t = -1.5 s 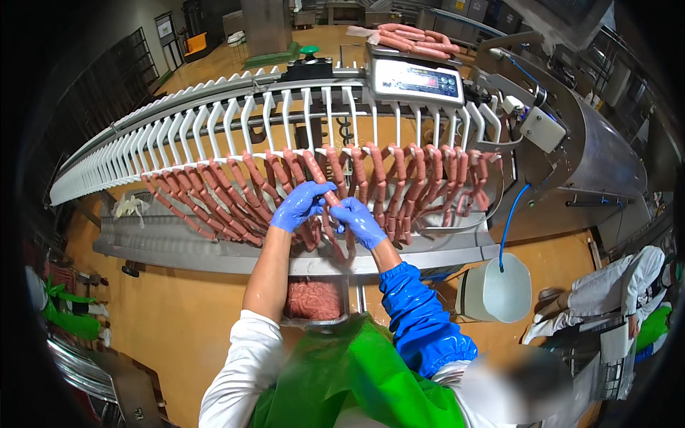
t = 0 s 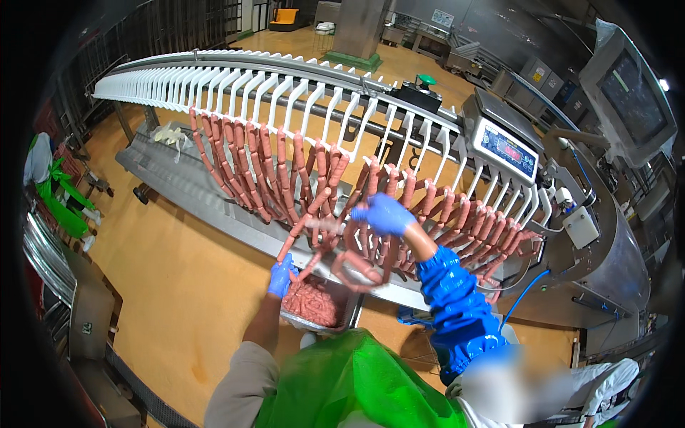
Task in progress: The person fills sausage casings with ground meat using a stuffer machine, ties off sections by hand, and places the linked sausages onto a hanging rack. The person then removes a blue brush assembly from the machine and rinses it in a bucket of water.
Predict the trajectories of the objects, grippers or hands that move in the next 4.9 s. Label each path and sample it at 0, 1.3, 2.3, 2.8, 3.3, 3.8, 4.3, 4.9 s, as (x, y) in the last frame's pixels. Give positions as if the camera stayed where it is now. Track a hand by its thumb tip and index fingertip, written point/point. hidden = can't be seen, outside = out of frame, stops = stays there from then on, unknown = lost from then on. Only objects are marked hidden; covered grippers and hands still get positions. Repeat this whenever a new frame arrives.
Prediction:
long chain of linked sausages: (310, 203) (394, 216) (391, 224) (424, 221) (416, 225) (426, 226) (434, 219) (427, 223)
left hand: (290, 255)/(291, 260) (388, 241)/(391, 252) (407, 296)/(401, 302) (426, 288)/(421, 282) (478, 268)/(481, 280) (488, 275)/(481, 267) (488, 271)/(486, 269) (487, 237)/(489, 241)
right hand: (355, 211)/(368, 216) (425, 253)/(415, 256) (437, 278)/(431, 283) (520, 241)/(528, 232) (523, 245)/(508, 243) (492, 268)/(477, 268) (534, 222)/(526, 222) (493, 260)/(501, 247)

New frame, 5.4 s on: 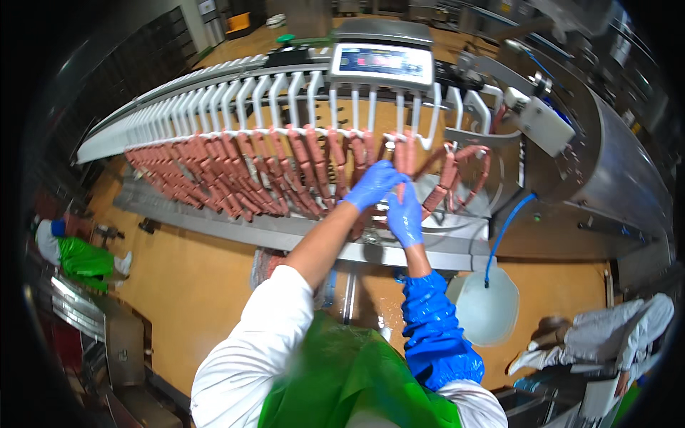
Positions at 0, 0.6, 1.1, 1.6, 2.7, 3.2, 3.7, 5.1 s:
long chain of linked sausages: (300, 171) (224, 155) (252, 149) (252, 145) (332, 167) (332, 163) (324, 168) (340, 156)
left hand: (402, 180)/(400, 179) (404, 166)/(402, 147) (371, 170)/(384, 155) (388, 173)/(382, 185) (367, 165)/(369, 161) (383, 179)/(383, 177) (382, 183)/(382, 185) (414, 178)/(408, 193)
right hand: (392, 195)/(400, 179) (392, 181)/(400, 178) (332, 207)/(322, 209) (380, 190)/(376, 199) (407, 161)/(402, 165) (406, 210)/(409, 221) (407, 217)/(412, 228) (419, 175)/(416, 180)

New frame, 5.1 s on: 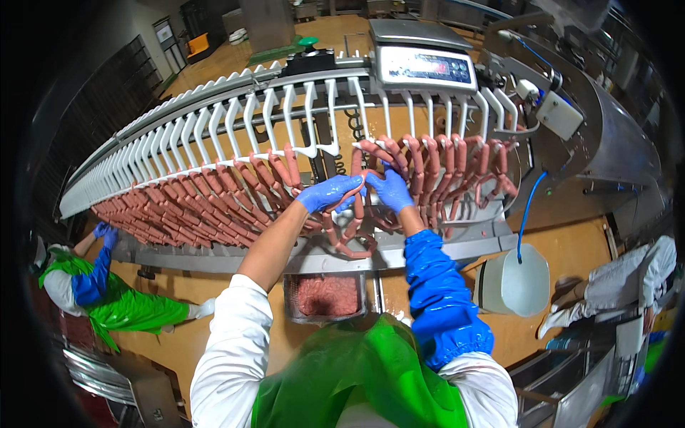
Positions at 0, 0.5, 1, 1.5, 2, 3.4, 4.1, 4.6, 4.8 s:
long chain of linked sausages: (417, 171) (414, 184) (404, 189) (394, 184) (412, 179) (403, 177) (388, 176) (376, 178) (374, 172)
left hand: (363, 179)/(362, 197) (363, 173)/(350, 188) (355, 195)/(355, 192) (337, 191)/(335, 196) (348, 184)/(340, 187) (303, 215)/(304, 210) (304, 196)/(308, 190) (312, 188)/(318, 189) (323, 192)/(318, 192)
right hand: (368, 173)/(368, 179) (362, 195)/(356, 201) (331, 234)/(335, 234) (333, 275)/(334, 275) (354, 213)/(353, 212) (329, 195)/(333, 188) (317, 190)/(320, 190) (330, 190)/(327, 189) (292, 165)/(300, 167)

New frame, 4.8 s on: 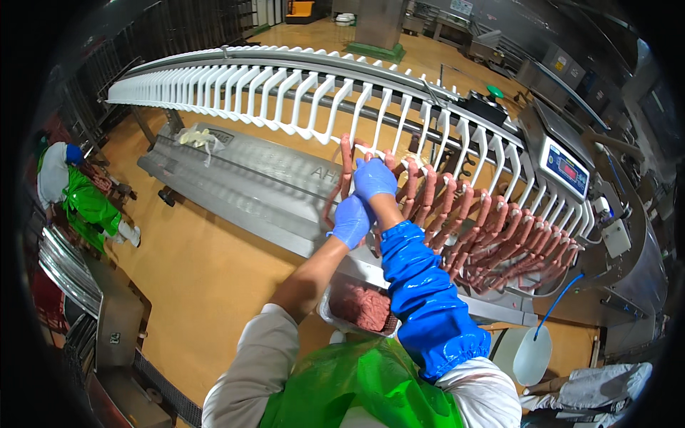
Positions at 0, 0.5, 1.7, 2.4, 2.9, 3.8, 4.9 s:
long chain of linked sausages: (433, 209) (430, 215) (442, 218) (478, 231) (498, 239) (491, 240) (464, 222)
left hand: (373, 204)/(368, 202) (366, 193)/(369, 195) (364, 181)/(363, 177) (486, 239)/(481, 221) (467, 248)/(465, 247) (493, 263)/(485, 260) (487, 258)/(480, 254)
right hand: (354, 163)/(360, 168) (375, 206)/(360, 205) (347, 230)/(348, 220) (495, 272)/(495, 266) (538, 209)/(523, 214) (490, 265)/(486, 263) (480, 259)/(473, 257)

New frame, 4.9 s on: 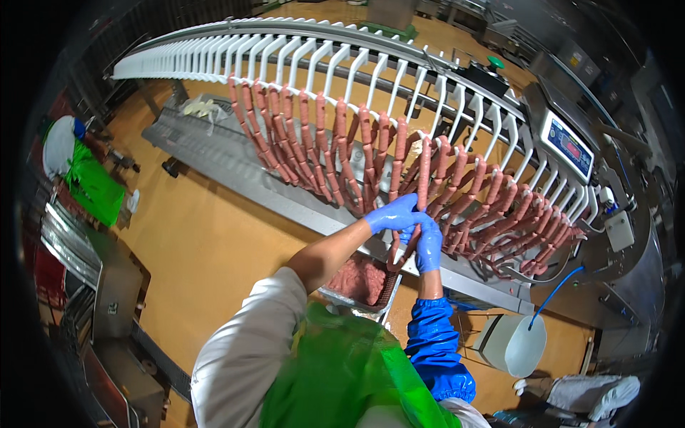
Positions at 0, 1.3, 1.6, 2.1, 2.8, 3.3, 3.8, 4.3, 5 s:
long chain of linked sausages: (401, 171) (423, 170) (422, 180) (416, 166) (481, 207) (501, 227) (497, 228) (481, 218) (487, 221)
left hand: (427, 216)/(421, 212) (425, 175)/(429, 183) (421, 173)/(422, 184) (416, 159)/(422, 164) (458, 215)/(459, 219) (499, 265)/(497, 260) (489, 271)/(490, 267) (500, 276)/(499, 266) (488, 272)/(482, 266)
right hand: (422, 217)/(416, 215) (444, 148)/(427, 147) (420, 193)/(412, 189) (417, 176)/(422, 175) (526, 212)/(525, 215) (488, 260)/(481, 254) (475, 265)/(471, 271) (495, 277)/(486, 281) (476, 278)/(472, 284)

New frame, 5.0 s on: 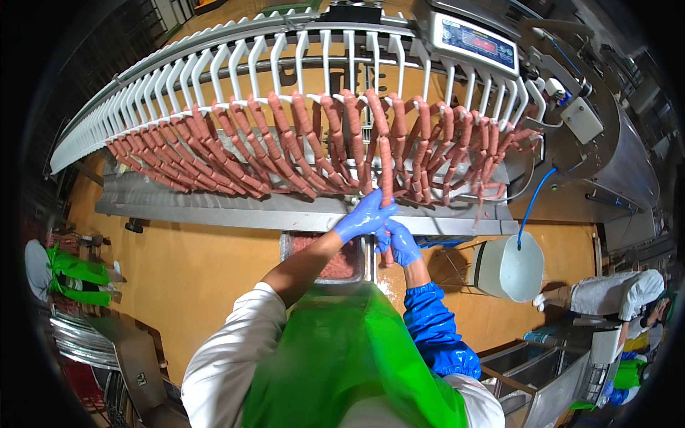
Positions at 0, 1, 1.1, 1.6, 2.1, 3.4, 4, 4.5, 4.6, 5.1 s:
long chain of linked sausages: (369, 150) (342, 140) (348, 140) (347, 139) (355, 148) (346, 134) (347, 138) (385, 139) (390, 134) (392, 127)
left hand: (395, 209)/(388, 203) (351, 181)/(354, 179) (359, 186)/(358, 185) (357, 163)/(364, 174) (366, 161)/(372, 165) (318, 104)/(331, 109) (344, 159)/(350, 167) (438, 148)/(441, 147) (417, 143)/(423, 145) (418, 138)/(406, 147)
right hand: (383, 220)/(380, 228) (351, 146)/(346, 150) (354, 142)/(357, 144) (363, 167)/(342, 177) (389, 174)/(371, 182) (347, 158)/(352, 145) (374, 151)/(377, 142) (427, 163)/(429, 163) (429, 160)/(431, 155) (415, 156)/(412, 146)

